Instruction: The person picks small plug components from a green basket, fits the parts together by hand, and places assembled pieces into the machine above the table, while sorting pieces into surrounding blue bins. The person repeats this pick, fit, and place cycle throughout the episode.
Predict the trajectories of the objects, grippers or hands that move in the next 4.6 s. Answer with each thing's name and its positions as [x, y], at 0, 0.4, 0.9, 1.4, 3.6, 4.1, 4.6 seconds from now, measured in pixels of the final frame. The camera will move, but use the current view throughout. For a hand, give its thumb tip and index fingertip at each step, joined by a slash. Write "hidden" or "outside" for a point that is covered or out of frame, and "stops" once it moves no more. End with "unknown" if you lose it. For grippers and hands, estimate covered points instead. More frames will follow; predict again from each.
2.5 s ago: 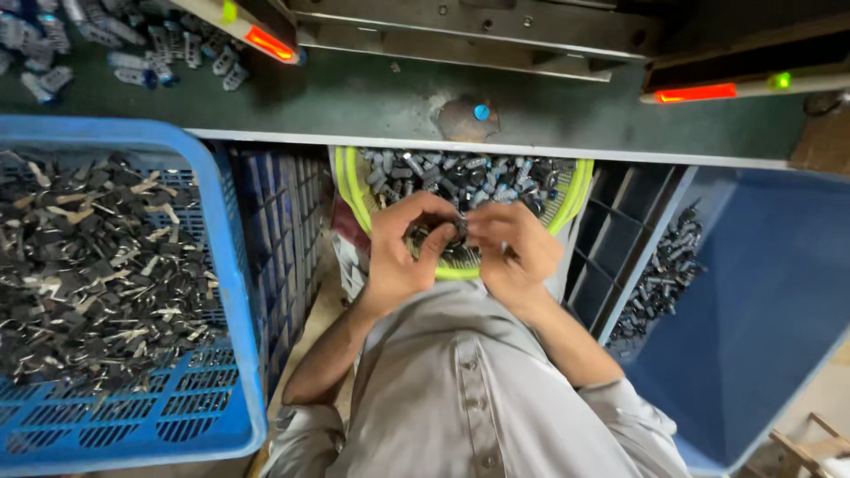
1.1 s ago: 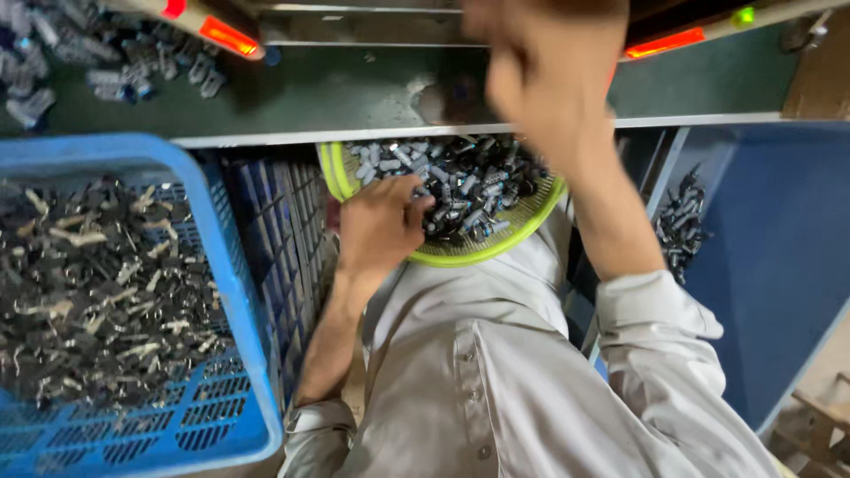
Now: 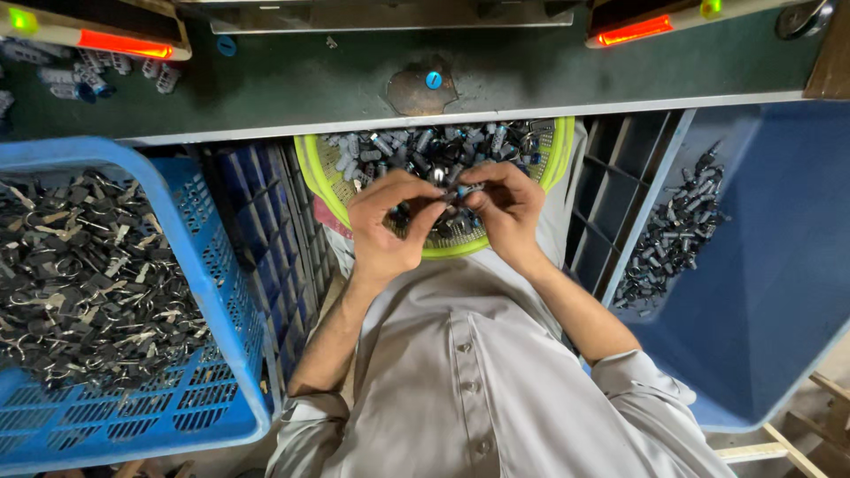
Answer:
grey lock cylinder with blue cap: [462, 193] [465, 195] [473, 80] hidden hidden hidden hidden
black-headed key: [442, 198] [433, 201] [406, 213] hidden hidden hidden hidden
left hand: [444, 204]/[436, 189] [448, 205]/[440, 192] [394, 209]/[401, 208] [376, 228]/[388, 228] [477, 171]/[467, 173] [454, 187]/[456, 181] [457, 201]/[453, 189]
right hand: [463, 188]/[467, 170] [474, 193]/[492, 180] [494, 76]/[522, 74] [486, 68]/[466, 53] unknown

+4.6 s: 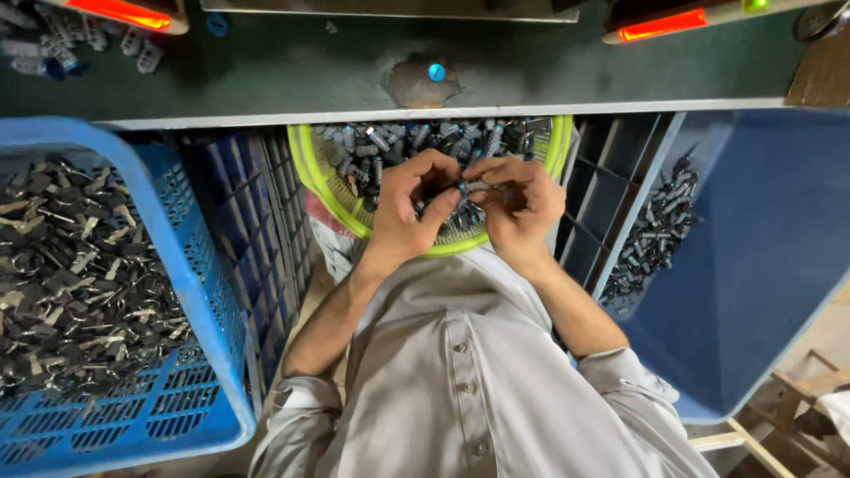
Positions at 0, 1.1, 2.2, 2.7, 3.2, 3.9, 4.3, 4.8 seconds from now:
grey lock cylinder with blue cap: hidden hidden hidden hidden hidden [449, 188] [440, 181] [440, 147]
black-headed key: hidden hidden hidden hidden hidden [424, 199] [416, 211] [338, 198]
left hand: [454, 198]/[450, 185] [370, 206]/[382, 213] [105, 336]/[100, 309] [450, 187]/[448, 173] [443, 201]/[455, 183] [422, 205]/[419, 188] [424, 217]/[409, 203] [344, 204]/[337, 199]
right hand: [483, 191]/[496, 179] outside [447, 156]/[464, 143] unknown

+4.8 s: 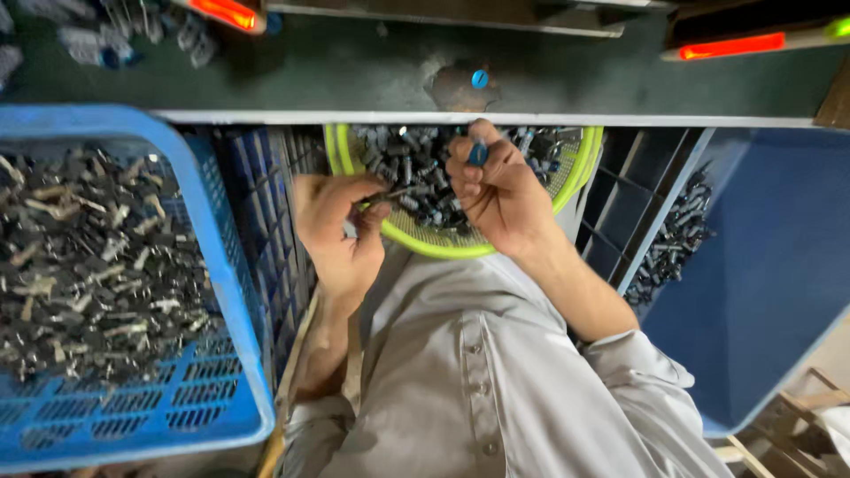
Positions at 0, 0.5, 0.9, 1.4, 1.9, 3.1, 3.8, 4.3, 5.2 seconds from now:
grey lock cylinder with blue cap: hidden hidden [449, 224] [457, 264] [459, 268] [481, 246] hidden hidden hidden
grey lock cylinder with blue cap: hidden hidden hidden hidden hidden hidden [407, 210] [401, 226] [446, 223]
left hand: [383, 205]/[378, 199] [409, 230]/[407, 227] [436, 216]/[436, 209] [443, 249]/[447, 251] [429, 276]/[450, 270] [471, 242]/[480, 226] [397, 209]/[374, 184] [384, 220]/[373, 194] [397, 291]/[403, 273]
right hand: [478, 174]/[482, 134] outside [451, 224]/[468, 198] [450, 258]/[463, 250] [453, 278]/[478, 246] [485, 240]/[482, 223] unknown

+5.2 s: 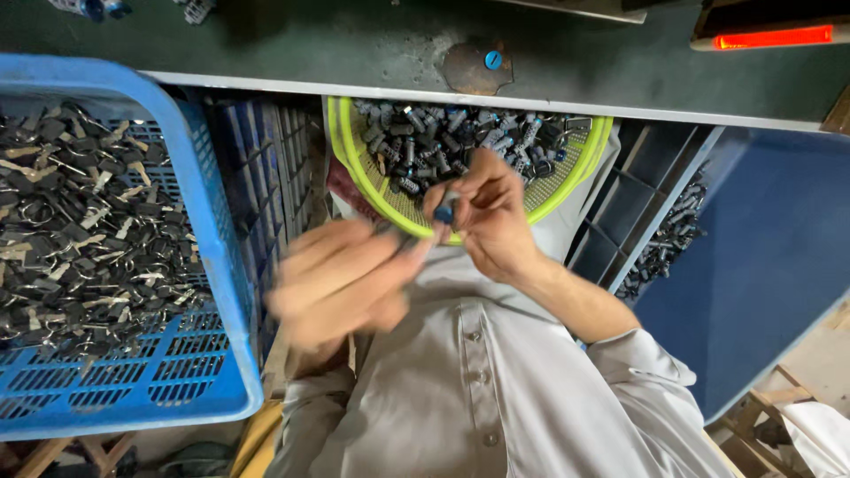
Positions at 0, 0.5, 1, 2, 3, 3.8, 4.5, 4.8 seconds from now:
grey lock cylinder with blue cap: hidden hidden hidden hidden [531, 202] [506, 76] hidden hidden
left hand: [395, 276]/[403, 258] [197, 238]/[250, 229] [552, 160]/[556, 142] [574, 166]/[555, 157] [515, 199]/[509, 190] [256, 254]/[236, 246] [452, 140]/[453, 125] [479, 93]/[497, 65]
right hand: [456, 180]/[477, 171] [501, 16]/[506, 30] [503, 10]/outside [571, 269]/[585, 275] [533, 198]/[552, 175] [489, 74]/[549, 34] unknown

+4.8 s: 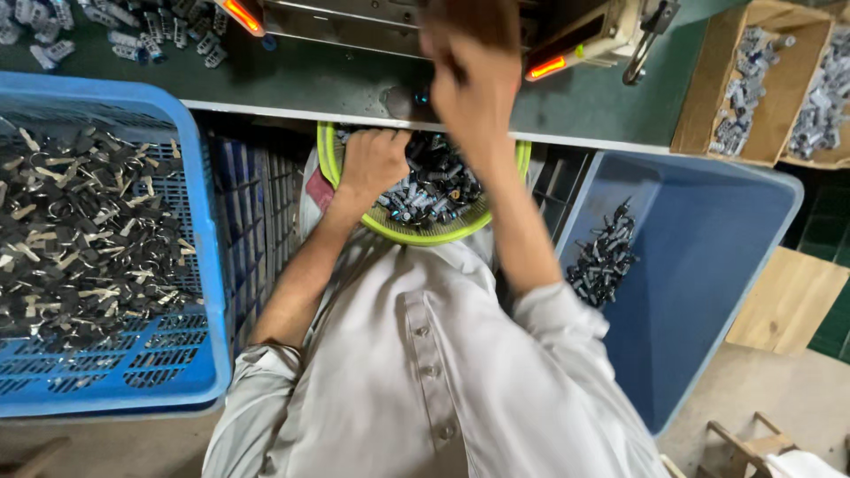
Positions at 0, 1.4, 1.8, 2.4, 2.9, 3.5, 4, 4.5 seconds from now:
grey lock cylinder with blue cap: hidden hidden hidden [406, 169] [439, 122] hidden hidden hidden
grey lock cylinder with blue cap: hidden hidden hidden hidden hidden hidden [422, 173] [443, 172]
left hand: [416, 126]/[425, 107] [386, 184]/[380, 186] [381, 186]/[377, 187] [385, 182]/[381, 173] [307, 194]/[302, 186] [430, 153]/[432, 154] [429, 173]/[434, 157] [419, 183]/[419, 172]
right hand: [432, 57]/[426, 49] [447, 63]/[461, 44] unknown

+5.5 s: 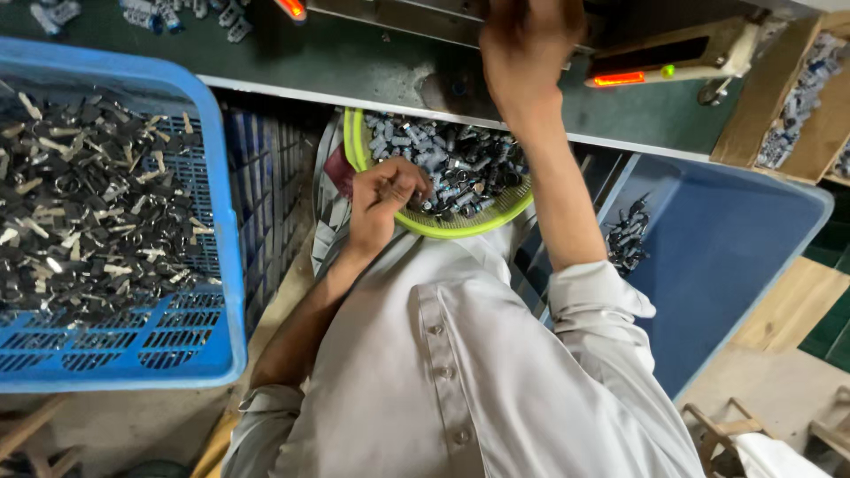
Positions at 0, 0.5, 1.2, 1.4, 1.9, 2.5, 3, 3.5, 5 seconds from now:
left hand: [415, 171]/[426, 187] [423, 166]/[420, 180] [432, 169]/[427, 162] [413, 185]/[408, 176] [436, 185]/[429, 159] [426, 157]/[442, 132] [443, 158]/[440, 146] [434, 150]/[430, 131] [420, 215]/[414, 209]

